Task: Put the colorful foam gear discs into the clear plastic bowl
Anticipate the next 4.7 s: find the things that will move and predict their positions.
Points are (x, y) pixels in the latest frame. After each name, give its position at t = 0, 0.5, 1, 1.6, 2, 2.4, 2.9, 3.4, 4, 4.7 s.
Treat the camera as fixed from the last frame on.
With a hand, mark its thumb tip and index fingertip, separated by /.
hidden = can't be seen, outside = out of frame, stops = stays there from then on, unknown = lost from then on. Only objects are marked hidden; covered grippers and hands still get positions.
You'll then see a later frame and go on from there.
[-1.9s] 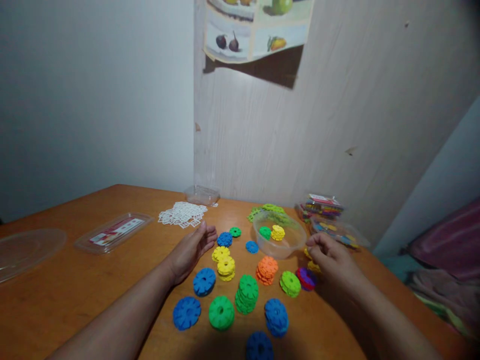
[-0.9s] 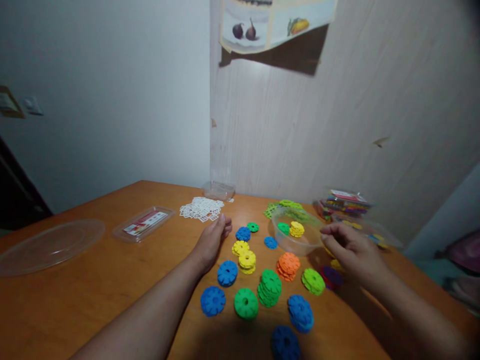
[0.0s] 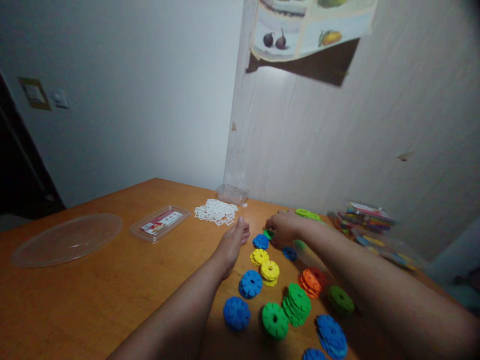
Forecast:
green foam gear disc: (269, 233) (268, 234) (267, 233) (303, 220) (301, 234) (302, 238) (302, 238) (302, 238) (302, 238) hidden
green foam gear disc: hidden hidden hidden (269, 234) (269, 234) (269, 234) (269, 234) (269, 231) (305, 220) (302, 237)
right hand: (276, 246)/(269, 233) (275, 244)/(270, 230) (273, 243)/(270, 234) (309, 228)/(306, 222) (307, 241)/(305, 236) (304, 214)/(301, 214) (275, 245)/(269, 232) (274, 244)/(271, 233) (309, 229)/(307, 220) (303, 221)/(303, 217)

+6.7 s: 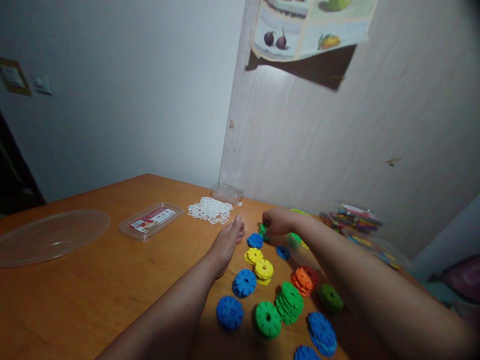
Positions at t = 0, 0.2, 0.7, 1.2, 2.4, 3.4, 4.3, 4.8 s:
green foam gear disc: hidden (276, 216) (295, 232) (296, 236) hidden hidden hidden hidden
green foam gear disc: hidden (265, 235) (265, 235) (265, 235) (264, 232) (295, 230) hidden hidden

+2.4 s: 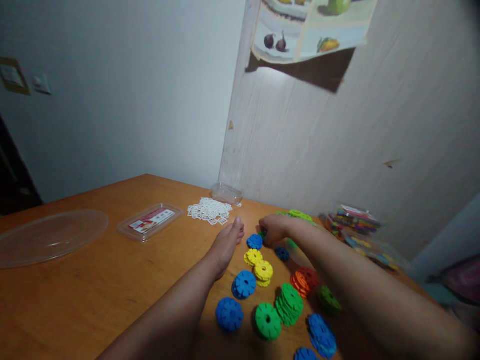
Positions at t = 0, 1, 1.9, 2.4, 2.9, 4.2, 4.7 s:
green foam gear disc: (264, 233) (295, 231) hidden hidden hidden hidden hidden
green foam gear disc: hidden (263, 236) (263, 236) (264, 236) (265, 238) (296, 235) hidden
right hand: (270, 246)/(266, 238) (298, 236)/(300, 231) (269, 248)/(265, 236) (268, 246)/(267, 238) (266, 245)/(270, 236) (297, 221)/(296, 220) (271, 242)/(264, 232)

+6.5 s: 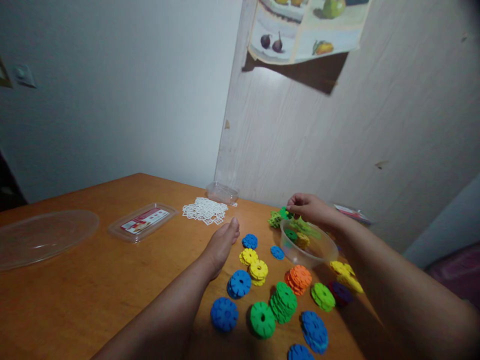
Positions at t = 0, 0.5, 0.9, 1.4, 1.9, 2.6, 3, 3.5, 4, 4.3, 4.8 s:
green foam gear disc: (285, 213) (292, 232) stops
right hand: (286, 210)/(290, 211) (293, 228)/(300, 230) (295, 239)/(301, 241) (296, 238)/(305, 243) (336, 239)/(338, 244) (329, 254)/(326, 261) (328, 254)/(334, 267) (332, 251)/(328, 254) (332, 253)/(329, 255) (338, 245)/(336, 245) (273, 235)/(265, 229)

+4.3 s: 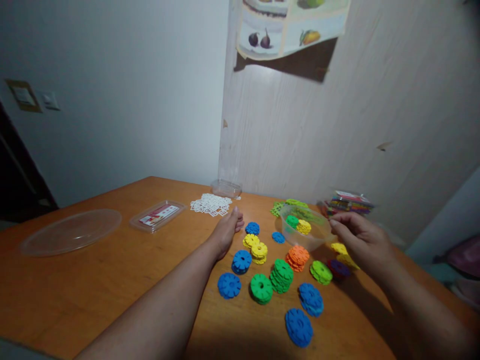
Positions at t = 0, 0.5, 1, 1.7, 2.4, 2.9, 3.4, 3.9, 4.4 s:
light blue foam gear disc: (278, 237) (278, 237) (278, 237) (276, 238) (273, 228) (298, 227) (292, 238) stops
light blue foam gear disc: hidden hidden hidden hidden (275, 239) (275, 239) (275, 239) (275, 239) (284, 235)
right hand: (332, 224)/(331, 226) (272, 220)/(264, 216) (262, 234)/(248, 226) (281, 239)/(275, 235) (278, 235)/(272, 226) (305, 235)/(303, 231) (298, 224)/(300, 225) (278, 238)/(275, 233) unknown

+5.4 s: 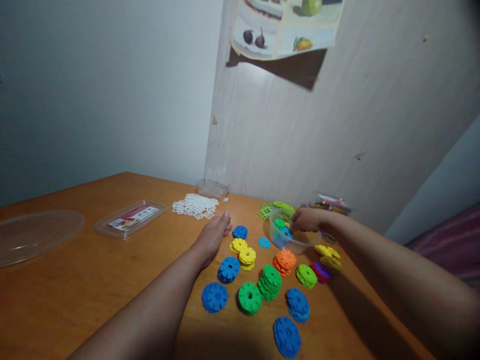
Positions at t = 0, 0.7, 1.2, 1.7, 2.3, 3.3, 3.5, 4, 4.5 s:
light blue foam gear disc: (264, 242) (264, 242) (264, 242) (261, 243) (262, 226) (279, 241) stops
right hand: (291, 233)/(297, 234) (285, 218)/(285, 222) (267, 244)/(262, 240) (270, 250)/(260, 244) (266, 229)/(268, 225) (283, 238)/(285, 237) (290, 241)/(289, 240) (276, 229)/(286, 237) (274, 234)/(278, 237)

